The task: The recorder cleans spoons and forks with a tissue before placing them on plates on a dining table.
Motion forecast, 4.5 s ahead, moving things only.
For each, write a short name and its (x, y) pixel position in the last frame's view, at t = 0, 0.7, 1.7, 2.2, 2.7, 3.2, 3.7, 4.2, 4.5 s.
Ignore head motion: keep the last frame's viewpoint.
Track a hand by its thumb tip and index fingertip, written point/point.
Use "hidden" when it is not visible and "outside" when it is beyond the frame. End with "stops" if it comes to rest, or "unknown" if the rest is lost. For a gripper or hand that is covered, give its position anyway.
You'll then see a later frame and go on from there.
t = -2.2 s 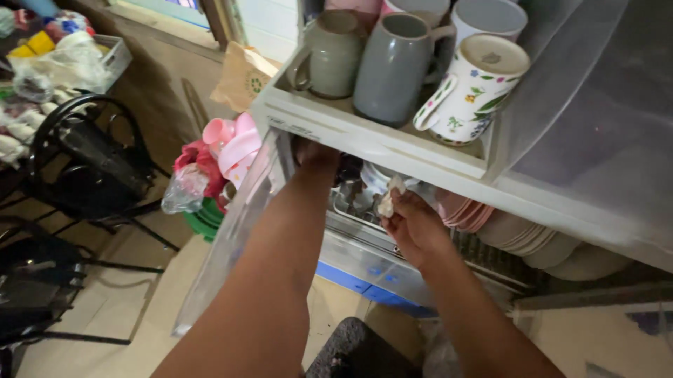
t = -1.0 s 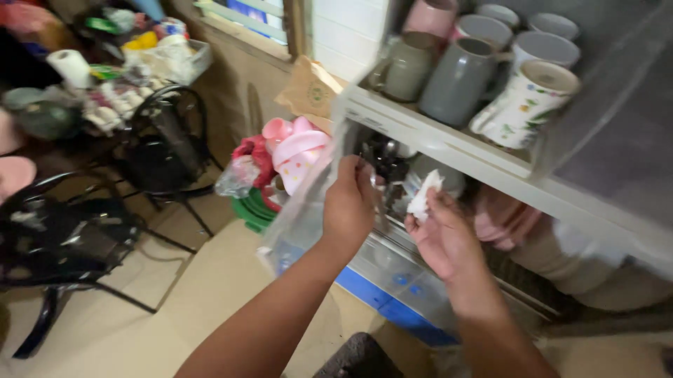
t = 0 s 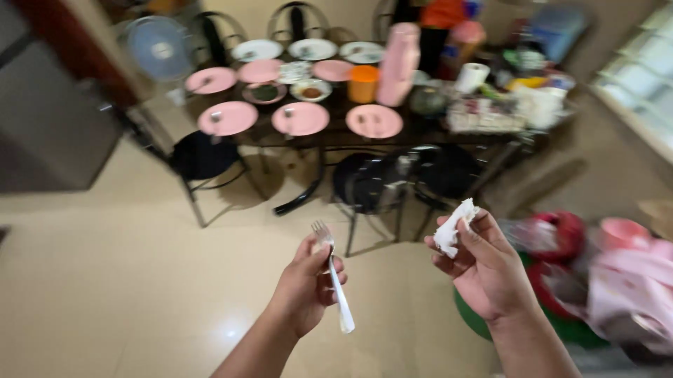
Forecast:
crumpled white tissue: (454, 228) (267, 174) (222, 151) (171, 181) (156, 177) (165, 180) (175, 166) (165, 175) (170, 158)
metal fork: (333, 275) (195, 272) (196, 186) (179, 198) (170, 205) (173, 197) (178, 197) (179, 192) (176, 186)
left hand: (326, 243)/(330, 235) (190, 266)/(191, 261) (194, 183)/(193, 180) (177, 202)/(185, 198) (165, 208)/(175, 207) (169, 201)/(179, 202) (173, 200)/(183, 198) (175, 196)/(188, 197) (176, 198)/(186, 184)
right hand: (467, 223)/(464, 218) (281, 152)/(272, 160) (227, 154)/(217, 148) (178, 185)/(169, 175) (166, 180)/(159, 172) (177, 184)/(167, 175) (186, 171)/(177, 163) (176, 180)/(167, 171) (177, 165)/(171, 156)

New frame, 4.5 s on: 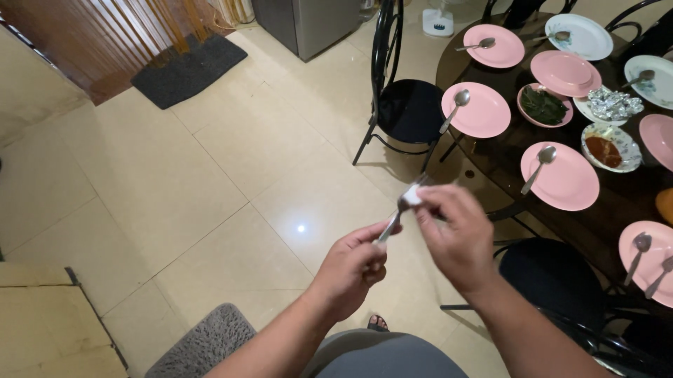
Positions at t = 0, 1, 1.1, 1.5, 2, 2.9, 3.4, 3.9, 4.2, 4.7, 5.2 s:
crumpled white tissue: (413, 196) (363, 245) (359, 249) (382, 218) (427, 189) (368, 230) (387, 217) (405, 204) (386, 224) (411, 224) (448, 205)
metal fork: (390, 226) (385, 202) (388, 200) (391, 201) (389, 214) (377, 221) (375, 231) (383, 229) (379, 235) (390, 238) (396, 234)
left hand: (381, 244)/(401, 230) (315, 209)/(387, 207) (314, 205)/(389, 204) (366, 218)/(394, 207) (368, 242)/(379, 221) (357, 241)/(371, 234) (359, 248)/(372, 242) (362, 243)/(375, 241) (358, 246)/(372, 243) (369, 250)/(383, 249) (370, 251)/(383, 249)
right hand: (413, 211)/(417, 197) (371, 260)/(369, 242) (368, 263)/(366, 245) (388, 233)/(385, 214) (432, 204)/(436, 189) (374, 246)/(375, 229) (390, 230)/(391, 218) (409, 218)/(412, 200) (388, 239)/(388, 221) (411, 239)/(414, 221) (447, 215)/(451, 197)

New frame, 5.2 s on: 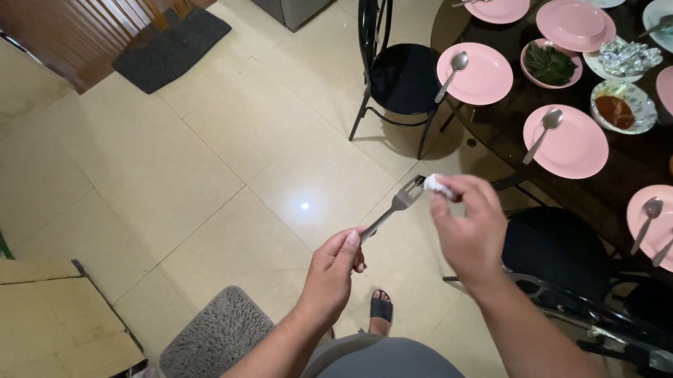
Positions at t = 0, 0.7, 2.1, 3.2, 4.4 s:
crumpled white tissue: (436, 185) (405, 219) (452, 129) (567, 32) (609, 119)
metal fork: (384, 217) (413, 201) (441, 144) (479, 62) (530, 88)
left hand: (355, 237)/(371, 233) (378, 213)/(406, 214) (425, 167)/(436, 156) (452, 53)/(470, 67) (519, 102)/(524, 101)
right hand: (435, 196)/(440, 176) (409, 232)/(411, 215) (451, 142)/(454, 126) (561, 34)/(573, 26) (611, 123)/(611, 121)

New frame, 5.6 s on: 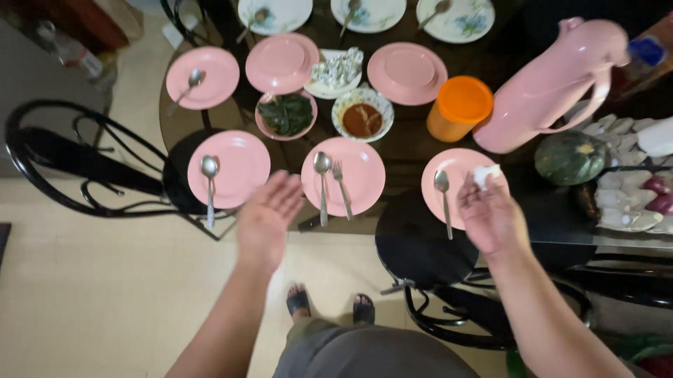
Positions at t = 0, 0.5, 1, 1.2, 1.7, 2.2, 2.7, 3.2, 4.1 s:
crumpled white tissue: (486, 174) outside outside outside hidden hidden hidden hidden outside
left hand: (262, 187)/(288, 180) (202, 74)/(294, 58) (230, 27)/(413, 26) (350, 104)/(520, 140) outside unknown
right hand: (491, 175)/(485, 170) outside outside outside unknown

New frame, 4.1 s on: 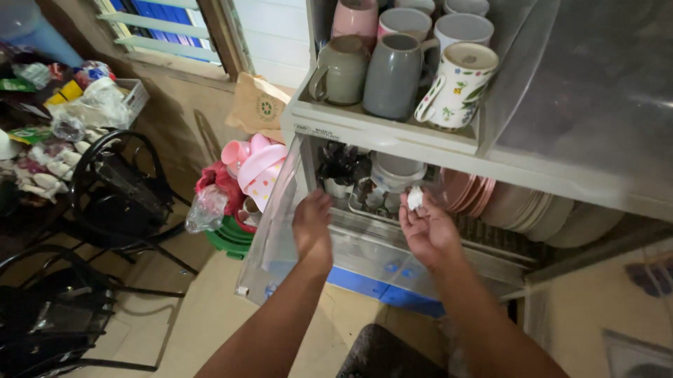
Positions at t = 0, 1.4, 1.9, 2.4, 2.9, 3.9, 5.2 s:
crumpled white tissue: (415, 198) (468, 246) (444, 254) (292, 312) outside outside hidden
metal fork: hidden hidden (325, 284) (200, 366) outside outside outside
left hand: (310, 197)/(323, 193) (335, 183)/(332, 183) (298, 275)/(306, 271) (185, 373)/(204, 364) outside outside outside
right hand: (427, 196)/(422, 189) (480, 248)/(472, 243) (458, 254)/(444, 245) (309, 300)/(289, 297) outside outside unknown

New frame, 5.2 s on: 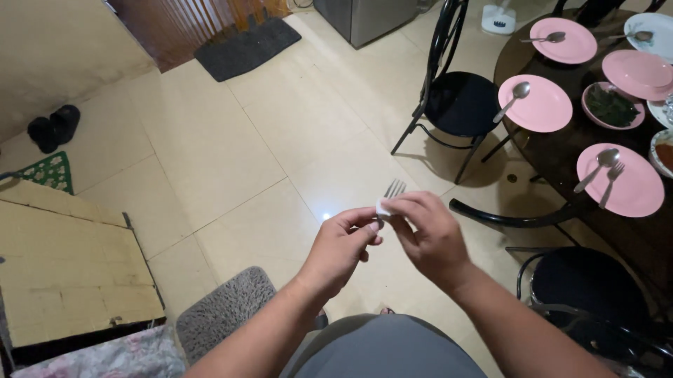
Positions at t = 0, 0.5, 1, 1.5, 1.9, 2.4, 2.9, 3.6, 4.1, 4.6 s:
crumpled white tissue: (384, 208) (382, 207) (419, 182) (412, 169) (363, 222) (340, 240) (351, 230) (422, 155) (421, 153) (351, 214)
metal fork: (380, 218) (374, 225) (389, 222) (381, 209) (377, 204) (371, 198) (369, 193) (370, 199) (355, 187) (379, 200)
left hand: (377, 223)/(383, 212) (371, 233)/(381, 224) (375, 246)/(378, 239) (353, 228)/(376, 212) (339, 221)/(373, 209) (303, 212)/(368, 197) (313, 213)/(365, 198) (324, 215)/(356, 204) (333, 224)/(335, 212) (336, 221)/(366, 227)
right hand: (388, 218)/(384, 203) (383, 217)/(385, 199) (423, 185)/(420, 178) (413, 176)/(420, 164) (369, 236)/(366, 217) (346, 254)/(344, 235) (355, 244)/(351, 230) (422, 158)/(421, 148) (431, 149)/(417, 147) (358, 226)/(356, 210)

